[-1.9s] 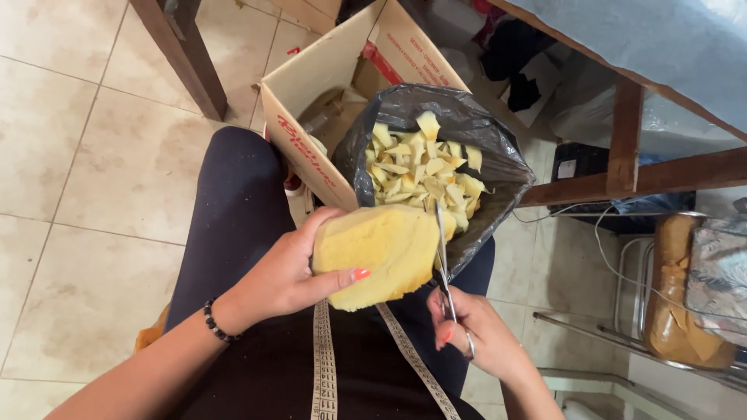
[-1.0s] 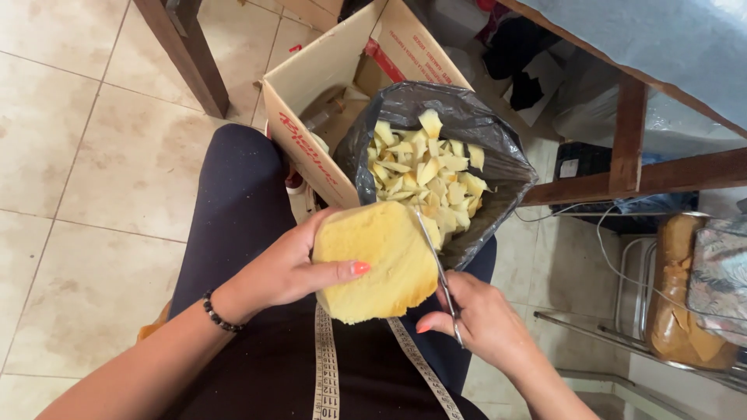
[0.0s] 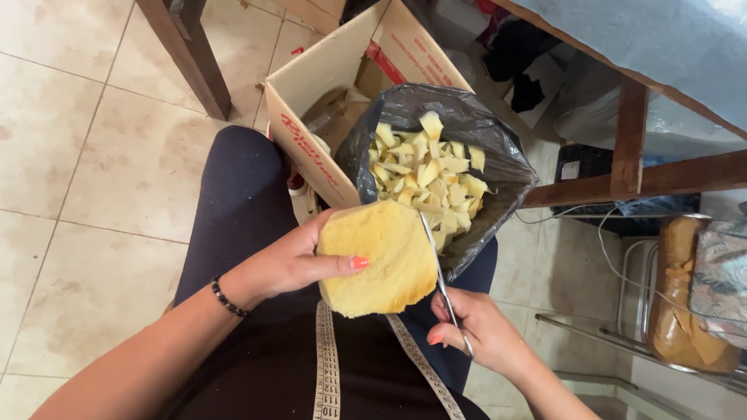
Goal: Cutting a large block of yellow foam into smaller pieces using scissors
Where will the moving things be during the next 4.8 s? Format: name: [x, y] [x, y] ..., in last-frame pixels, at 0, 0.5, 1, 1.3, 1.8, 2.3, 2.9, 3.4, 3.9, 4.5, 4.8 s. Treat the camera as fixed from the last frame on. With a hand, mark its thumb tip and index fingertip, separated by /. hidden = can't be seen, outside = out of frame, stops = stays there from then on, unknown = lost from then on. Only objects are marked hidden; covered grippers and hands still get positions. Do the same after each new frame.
yellow foam block: [377, 258] [366, 252] [386, 259] [390, 241] [388, 248] [395, 244] [398, 256] [394, 253] [394, 253] [392, 247] [394, 244]
metal scissors: [441, 281] [449, 296] [450, 277] [453, 256] [459, 269] [465, 254] [454, 261] [475, 258] [452, 264] [455, 269] [449, 261]
left hand: [360, 266]/[370, 224] [342, 249]/[353, 215] [374, 255]/[381, 218] [381, 232]/[381, 203] [373, 241]/[389, 210] [387, 239]/[393, 199] [410, 230]/[411, 206] [400, 238]/[403, 205] [403, 236]/[407, 209] [393, 235]/[399, 201] [388, 229]/[394, 198]
right hand: [427, 333]/[454, 324] [471, 351]/[452, 341] [439, 329]/[460, 305] [433, 302]/[469, 299] [463, 325]/[465, 300] [456, 307]/[474, 300] [441, 307]/[471, 293] [476, 317]/[481, 294] [442, 310]/[468, 298] [449, 336]/[466, 292] [439, 311]/[470, 300]

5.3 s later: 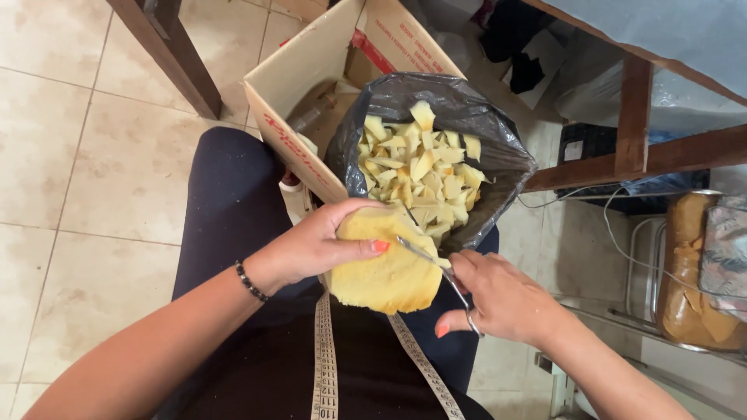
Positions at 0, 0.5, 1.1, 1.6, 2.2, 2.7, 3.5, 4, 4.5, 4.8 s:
yellow foam block: [383, 260] [371, 241] [418, 216] [447, 238] [477, 250] [526, 233] [548, 230] [547, 227] [451, 238] [380, 243]
metal scissors: [444, 267] [449, 255] [504, 225] [501, 225] [473, 258] [613, 249] [602, 254] [607, 252] [524, 227] [480, 257]
left hand: [383, 250]/[392, 215] [365, 221]/[364, 194] [421, 250]/[450, 250] [433, 276]/[442, 252] [539, 233]/[536, 229] [440, 186]/[445, 175] [370, 213]/[395, 196] [398, 210]/[406, 194] [435, 263]/[439, 167] [370, 257]/[360, 190]
right hand: [440, 332]/[467, 291] [442, 301]/[464, 299] [518, 276]/[468, 259] [447, 250]/[464, 238] [460, 257]/[497, 239] [538, 254]/[557, 247] [581, 251]/[550, 230] [579, 249]/[560, 223] [472, 254]/[474, 230] [457, 334]/[450, 287]

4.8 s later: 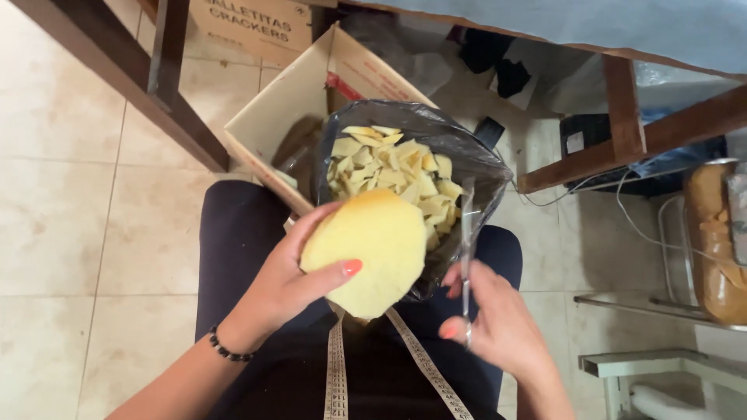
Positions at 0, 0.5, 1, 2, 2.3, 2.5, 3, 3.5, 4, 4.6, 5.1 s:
yellow foam block: [365, 253] [355, 269] [346, 264] [307, 234] [312, 239] [326, 246] [365, 267] [358, 258] [337, 260] [362, 277] [360, 269]
metal scissors: [467, 253] [420, 278] [433, 270] [414, 258] [469, 217] [447, 252] [425, 284] [423, 276] [431, 272] stops
left hand: [354, 266]/[343, 207] [345, 280]/[344, 221] [330, 269]/[332, 216] [289, 246]/[285, 196] [292, 253]/[282, 202] [307, 260]/[301, 206] [351, 280]/[356, 225] [342, 261]/[333, 217] [320, 262]/[317, 217] [350, 272]/[361, 231] [346, 252]/[351, 220]
right hand: [450, 330]/[447, 287] [398, 328]/[428, 312] [416, 326]/[443, 324] [418, 294]/[423, 276] [432, 261]/[448, 242] [435, 320]/[429, 274] [419, 339]/[424, 316] [411, 320]/[434, 327] [429, 327]/[448, 327] [429, 337]/[464, 308] [426, 326]/[456, 321]

